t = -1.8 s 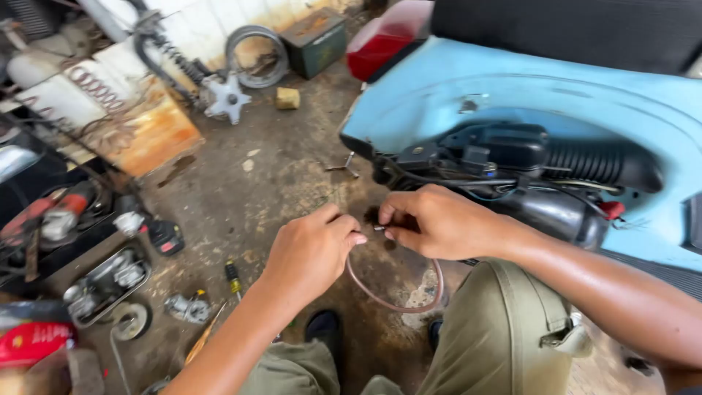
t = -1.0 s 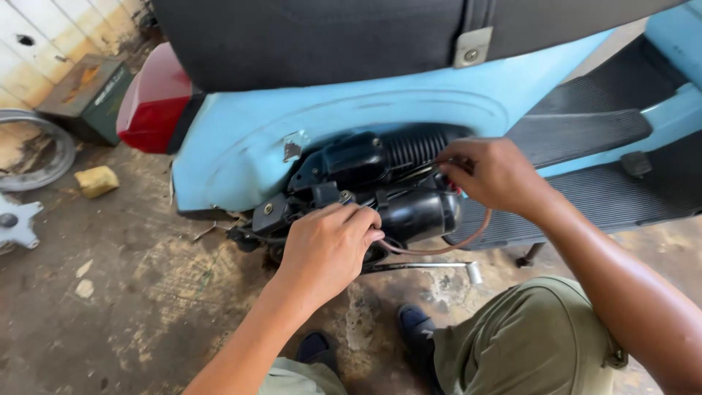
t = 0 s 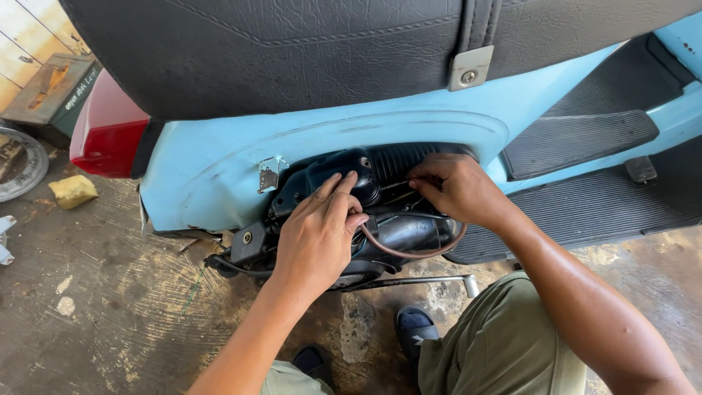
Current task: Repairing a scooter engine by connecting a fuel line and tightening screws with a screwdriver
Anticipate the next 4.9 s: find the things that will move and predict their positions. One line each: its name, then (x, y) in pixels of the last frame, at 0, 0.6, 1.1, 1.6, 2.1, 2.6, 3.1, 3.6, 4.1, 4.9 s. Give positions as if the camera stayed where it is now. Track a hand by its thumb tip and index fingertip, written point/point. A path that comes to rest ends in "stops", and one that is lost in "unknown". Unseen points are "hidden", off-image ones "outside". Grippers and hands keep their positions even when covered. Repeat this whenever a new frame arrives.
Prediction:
brownish translucent fuel hose: (432, 253) (434, 251) (425, 250) (420, 252) (417, 256) (418, 258) (420, 256) (434, 253) (486, 223) (473, 177)
left hand: (364, 213)/(353, 210) (361, 211)/(349, 209) (365, 211)/(352, 208) (366, 213)/(353, 208) (369, 214)/(355, 209) (371, 214)/(356, 207) (370, 211)/(356, 205) (369, 218)/(357, 213) (441, 210)/(427, 202) (380, 159)/(390, 154)
right hand: (417, 186)/(416, 181) (433, 188)/(426, 178) (418, 189)/(416, 181) (417, 186)/(417, 180) (417, 190)/(415, 185) (415, 191)/(413, 187) (416, 187)/(413, 182) (443, 183)/(431, 176) (498, 184)/(489, 148) (482, 186)/(480, 187)

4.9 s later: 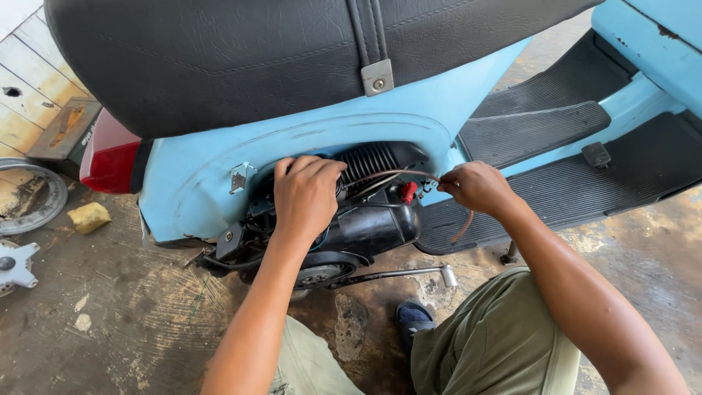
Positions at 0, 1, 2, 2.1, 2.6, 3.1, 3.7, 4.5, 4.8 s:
brownish translucent fuel hose: (435, 179) (429, 175) (453, 241) (452, 238) (430, 224) (435, 231) (442, 169) (464, 149) (443, 154)
left hand: (335, 169)/(344, 164) (326, 176)/(335, 169) (332, 194)/(323, 166) (333, 195)/(319, 167) (337, 195)/(321, 167) (338, 197)/(325, 166) (342, 180)/(341, 160) (343, 170)/(352, 164) (339, 172)/(351, 165)
right hand: (444, 186)/(443, 187) (434, 181)/(431, 183) (374, 182)/(379, 179) (381, 182)/(382, 173) (377, 180)/(378, 180) (377, 181)/(379, 184) (451, 182)/(450, 174) (485, 177)/(485, 171) (482, 157)/(477, 169)

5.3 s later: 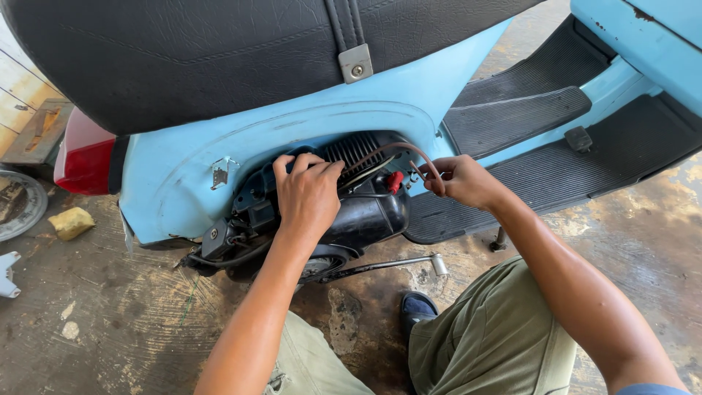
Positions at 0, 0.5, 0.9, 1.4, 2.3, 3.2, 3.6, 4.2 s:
brownish translucent fuel hose: (429, 162) (433, 164) (424, 155) (452, 116) (413, 182) (391, 181) (382, 191) (378, 179)
left hand: (328, 172)/(342, 165) (333, 171)/(341, 163) (337, 166)/(345, 153) (337, 170)/(346, 155) (386, 193)/(389, 183) (370, 183)/(380, 181) (362, 170)/(367, 151) (350, 152)/(354, 136)
right hand: (422, 184)/(424, 180) (459, 152)/(461, 147) (483, 123)/(495, 125) (548, 103)/(572, 76) (450, 139)/(443, 144) (408, 152)/(400, 139) (381, 164)/(386, 159) (383, 176)/(380, 175)

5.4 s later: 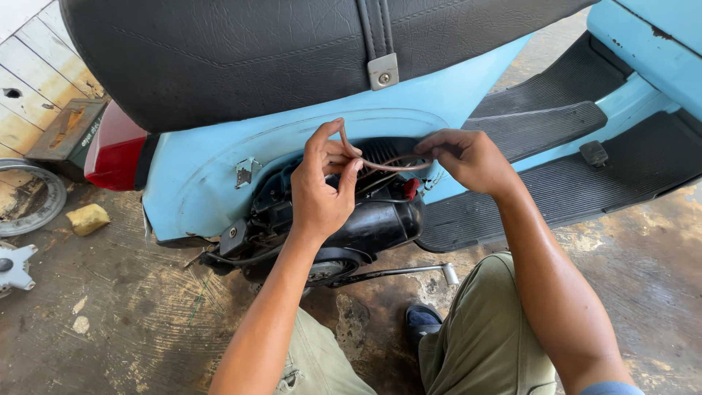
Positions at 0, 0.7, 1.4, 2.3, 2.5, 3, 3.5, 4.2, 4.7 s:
brownish translucent fuel hose: (408, 168) (407, 162) (408, 162) (411, 164) (411, 164) (413, 169) (415, 163) (446, 142) (461, 175)
left hand: (357, 159)/(339, 120) (356, 155)/(339, 122) (355, 156)/(340, 124) (361, 159)/(346, 127) (360, 159)/(347, 128) (366, 163)/(353, 135) (370, 162)/(352, 136) (365, 147)/(356, 129) (367, 167)/(375, 161)
right hand: (440, 154)/(424, 152) (445, 159)/(424, 149) (437, 164)/(420, 151) (432, 167)/(422, 155) (434, 167)/(423, 155) (423, 171)/(420, 156) (431, 159)/(429, 155) (456, 134)/(454, 118) (489, 143)/(476, 119)

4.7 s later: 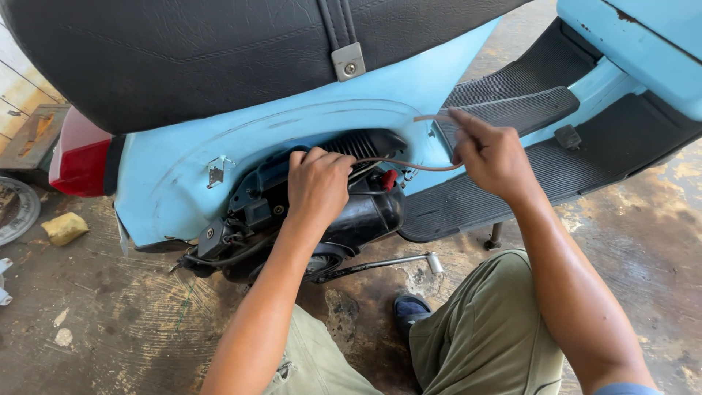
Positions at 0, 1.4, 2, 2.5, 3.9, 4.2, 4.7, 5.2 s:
brownish translucent fuel hose: (439, 169) (404, 185) (388, 166) stops
right hand: (464, 135)/(449, 112) (421, 184)/(425, 180) (418, 183)/(409, 180) (412, 182)/(404, 166) (409, 166)/(409, 164) (412, 184)/(406, 156) (414, 182)/(404, 153) (416, 170)/(416, 164)

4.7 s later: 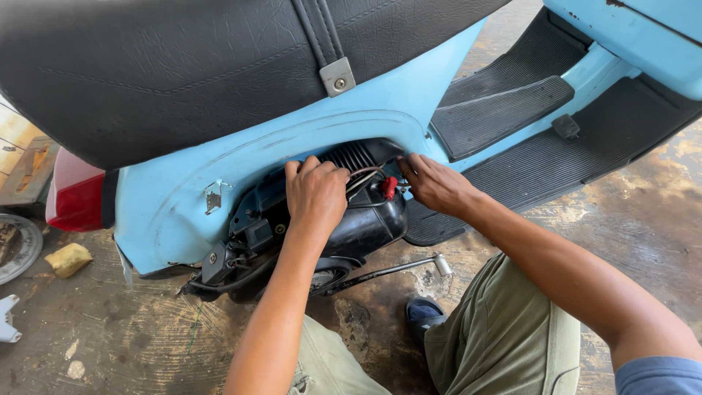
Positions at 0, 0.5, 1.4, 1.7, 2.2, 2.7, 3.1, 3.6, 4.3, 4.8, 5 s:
right hand: (406, 185)/(395, 157) (408, 173)/(408, 168) (409, 169)/(414, 170) (408, 174)/(415, 171) (408, 173)/(420, 177) (407, 164)/(409, 164) (412, 170)/(414, 168) (413, 173)/(423, 176) (406, 171)/(417, 174) (406, 176)/(412, 180) (406, 180)/(413, 181)

